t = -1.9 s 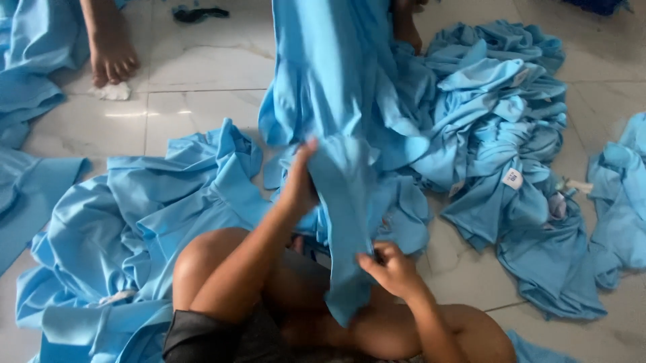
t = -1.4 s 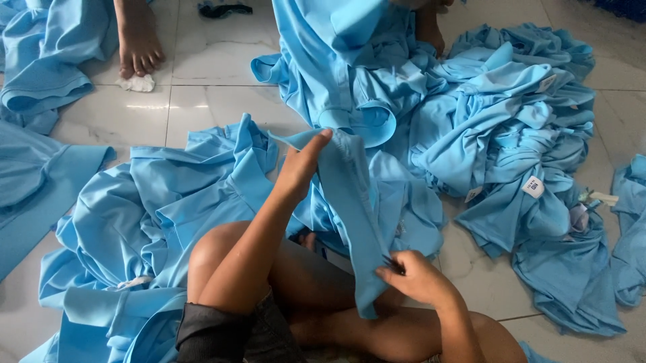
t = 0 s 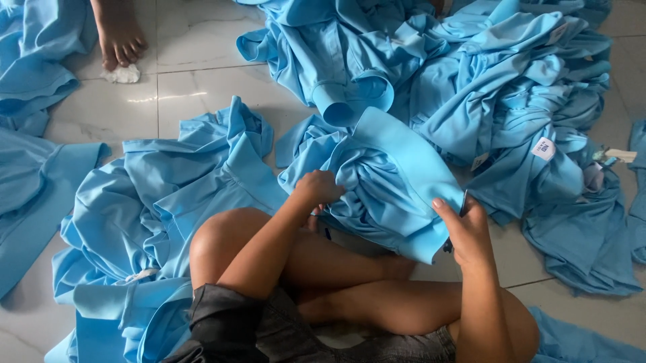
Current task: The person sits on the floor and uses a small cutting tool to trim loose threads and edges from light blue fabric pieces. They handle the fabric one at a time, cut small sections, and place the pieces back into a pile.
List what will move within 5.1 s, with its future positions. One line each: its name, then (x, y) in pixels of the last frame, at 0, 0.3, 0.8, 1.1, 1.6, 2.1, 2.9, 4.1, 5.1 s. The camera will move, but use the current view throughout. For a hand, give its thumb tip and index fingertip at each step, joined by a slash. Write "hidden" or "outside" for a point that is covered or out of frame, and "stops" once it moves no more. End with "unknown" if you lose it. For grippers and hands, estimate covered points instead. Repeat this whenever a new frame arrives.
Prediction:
light blue shirt: (371, 187) (370, 183) (372, 186) (370, 176) (364, 172) (361, 172) (355, 173) stops
small black thread snips: (463, 205) (460, 206) (456, 202) (405, 209) (401, 205) stops
left hand: (346, 191)/(333, 199) (348, 156)/(338, 137) (372, 162)/(373, 169) (385, 176)/(386, 183) (394, 191)/(394, 196) (394, 190)/(395, 195) (392, 194)/(390, 201) stops
right hand: (425, 194)/(438, 195) (431, 201)/(438, 208) (443, 196)/(451, 193) (394, 210)/(397, 215) (400, 207)/(398, 222) (407, 205)/(400, 223) (399, 212)/(397, 224) stops

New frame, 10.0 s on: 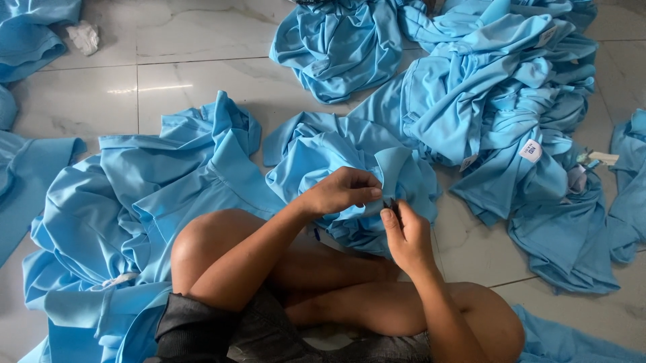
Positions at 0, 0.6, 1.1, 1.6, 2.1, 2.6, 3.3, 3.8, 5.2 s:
small black thread snips: (393, 207) (399, 207) (403, 205) (388, 216) (387, 215) (384, 213) (385, 214) (390, 212) (397, 252)
left hand: (381, 192)/(379, 201) (378, 190)/(378, 200) (377, 188)/(378, 197) (369, 166)/(374, 174) (386, 191)/(387, 183) (382, 191)/(386, 185) (381, 189)/(385, 184) (376, 187)/(382, 179) (369, 193)/(367, 177)
right hand: (386, 207)/(388, 223) (391, 205)/(392, 225) (401, 205)/(395, 225) (377, 213)/(380, 229) (381, 211)/(381, 225) (379, 213)/(381, 230) (380, 214)/(378, 230) (391, 211)/(383, 229) (399, 221)/(376, 220)

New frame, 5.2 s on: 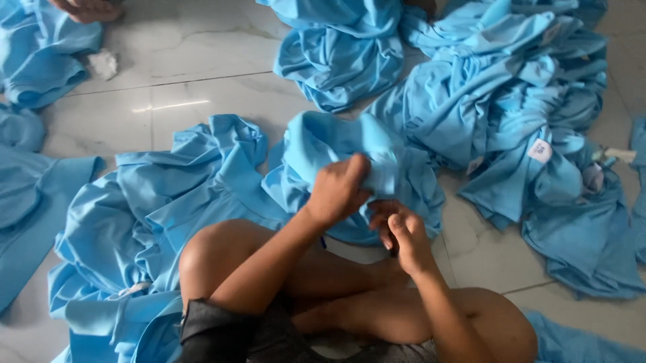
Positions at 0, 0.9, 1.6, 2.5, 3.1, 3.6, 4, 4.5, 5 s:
light blue shirt: (355, 171) (358, 175) (358, 174) (358, 178) (354, 199) (299, 161) (312, 142) (313, 146) (316, 161)
small black thread snips: (393, 242) (421, 222) (426, 217) (426, 216) (431, 201) (431, 195) (368, 212) (371, 202) (357, 245)
left hand: (367, 188)/(363, 172) (402, 219)/(390, 204) (397, 209)/(388, 204) (384, 176)/(376, 184) (311, 182)/(309, 173) (322, 54)/(322, 26) (314, 207)/(312, 184) (353, 195)/(361, 180) (305, 121)/(293, 117)
right hand: (392, 212)/(372, 213) (411, 212)/(407, 217) (412, 213)/(408, 216) (413, 212)/(408, 214) (421, 203)/(416, 189) (419, 192)/(408, 191) (358, 214)/(360, 205) (365, 199)/(363, 195) (344, 248)/(343, 249)

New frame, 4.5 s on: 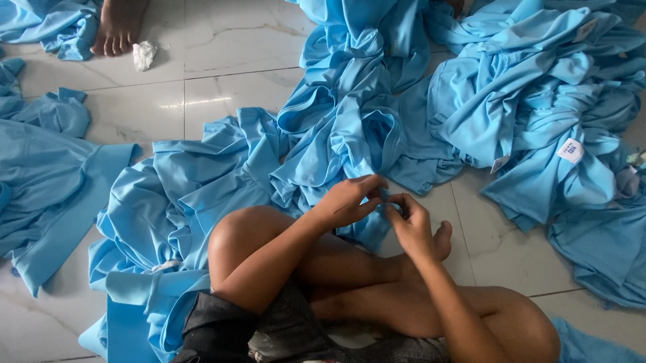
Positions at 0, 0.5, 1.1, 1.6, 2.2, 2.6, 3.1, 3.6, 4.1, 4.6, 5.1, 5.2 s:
light blue shirt: (338, 149) (340, 164) (346, 173) (340, 182) (351, 184) (353, 183) (354, 185) (354, 184) (353, 183) (353, 183) (353, 190) (351, 190)
small black thread snips: (396, 209) (380, 253) (356, 322) (369, 271) (399, 241) (387, 244) (381, 238) (381, 237) (380, 236) (387, 235) (408, 238) (408, 237)
left hand: (377, 201)/(387, 186) (329, 123)/(316, 118) (344, 144)/(339, 148) (317, 206)/(314, 207) (367, 236)/(368, 238) (366, 243)/(364, 243) (372, 250)/(368, 253) (373, 253)/(371, 254) (374, 254)/(372, 254) (371, 251)/(370, 251) (362, 254)/(364, 255) (344, 239)/(347, 236)
right hand: (390, 206)/(387, 201) (368, 256)/(366, 257) (351, 337)/(344, 343) (355, 283)/(348, 278) (383, 242)/(390, 247) (374, 244)/(389, 250) (376, 242)/(389, 249) (376, 240)/(389, 248) (377, 240)/(388, 248) (383, 238)/(391, 246) (390, 231)/(391, 238) (390, 231)/(390, 241)

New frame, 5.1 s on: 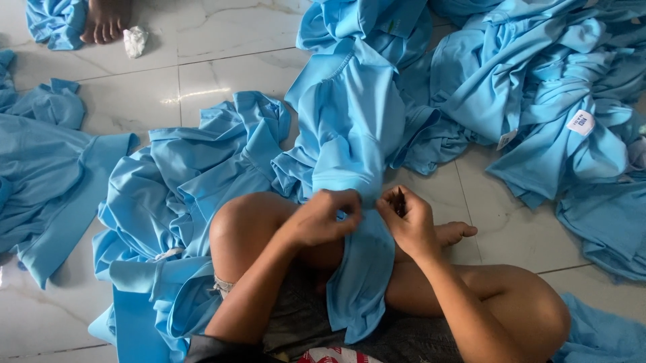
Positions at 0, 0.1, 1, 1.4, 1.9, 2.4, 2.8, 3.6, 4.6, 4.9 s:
light blue shirt: (345, 156) (344, 157) (352, 138) (351, 136) (350, 136) (351, 135) (350, 136) (348, 142) stops
small black thread snips: (400, 202) (400, 201) (407, 166) (428, 180) (420, 186) (420, 184) (422, 181) (430, 173) (418, 150) (406, 155)
left hand: (355, 216)/(357, 217) (338, 203)/(341, 201) (374, 165)/(379, 140) (405, 191)/(403, 181) (402, 173)/(396, 172) (408, 177)/(401, 178) (405, 175)/(410, 170) (395, 158)/(390, 159) (391, 162)/(393, 164) (394, 165)/(395, 167)
right hand: (382, 196)/(383, 202) (382, 196)/(382, 205) (400, 171)/(398, 172) (416, 180)/(427, 193) (406, 186)/(417, 197) (406, 186)/(418, 198) (409, 179)/(417, 187) (417, 171)/(421, 171) (415, 155)/(422, 155) (404, 160)/(411, 162)

